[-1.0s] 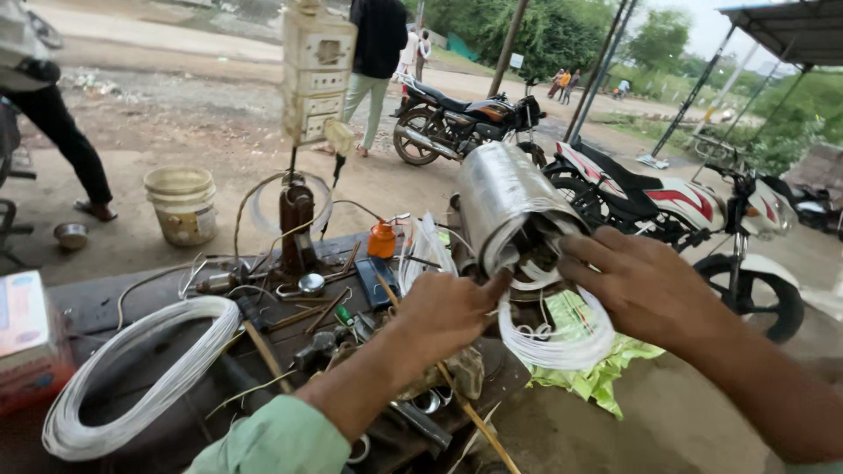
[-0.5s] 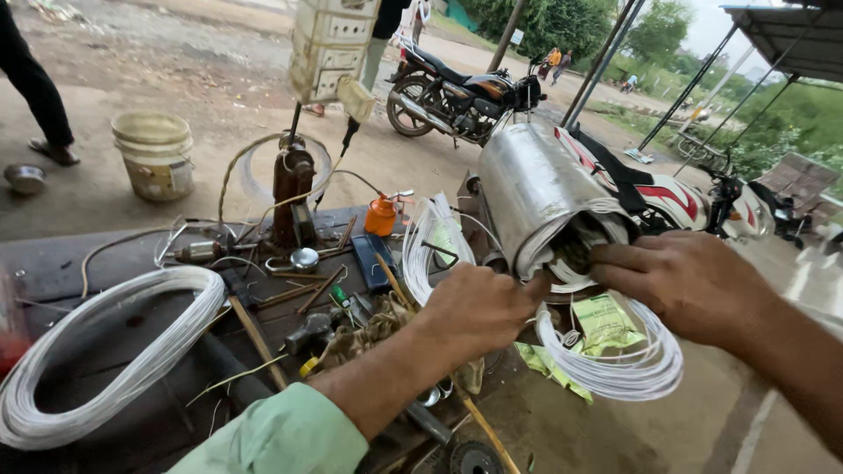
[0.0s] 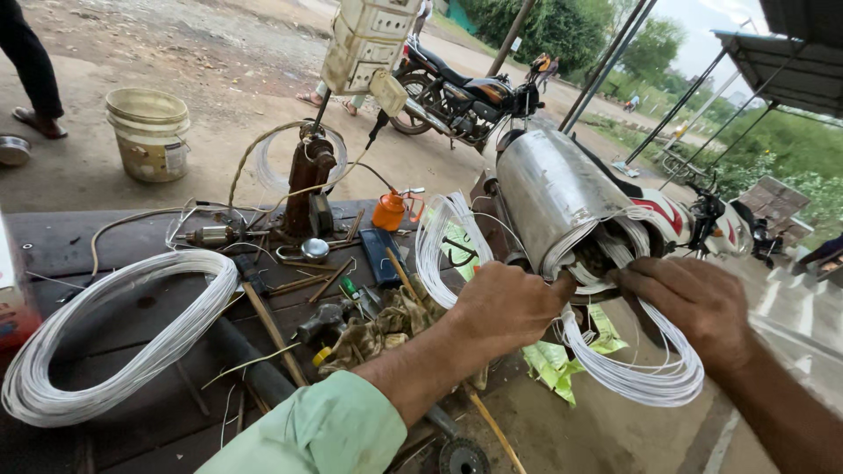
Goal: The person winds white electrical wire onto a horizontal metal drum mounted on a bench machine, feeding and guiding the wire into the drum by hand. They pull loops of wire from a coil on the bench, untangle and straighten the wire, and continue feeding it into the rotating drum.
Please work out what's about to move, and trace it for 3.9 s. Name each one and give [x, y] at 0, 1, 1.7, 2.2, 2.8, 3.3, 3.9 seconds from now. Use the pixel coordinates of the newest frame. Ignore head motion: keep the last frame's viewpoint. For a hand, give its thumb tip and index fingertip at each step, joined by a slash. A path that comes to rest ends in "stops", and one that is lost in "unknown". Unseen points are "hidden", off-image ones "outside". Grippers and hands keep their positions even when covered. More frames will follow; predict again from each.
white wire coil: [634, 361] [640, 364] [648, 387] [651, 353] [641, 345] [631, 324] [638, 340]
right hand: [629, 292]/[623, 278] [631, 281]/[631, 272] [624, 273]/[615, 256] [637, 274]/[629, 257] [621, 247]/[659, 214] [622, 261]/[649, 245] [640, 284]/[632, 255]

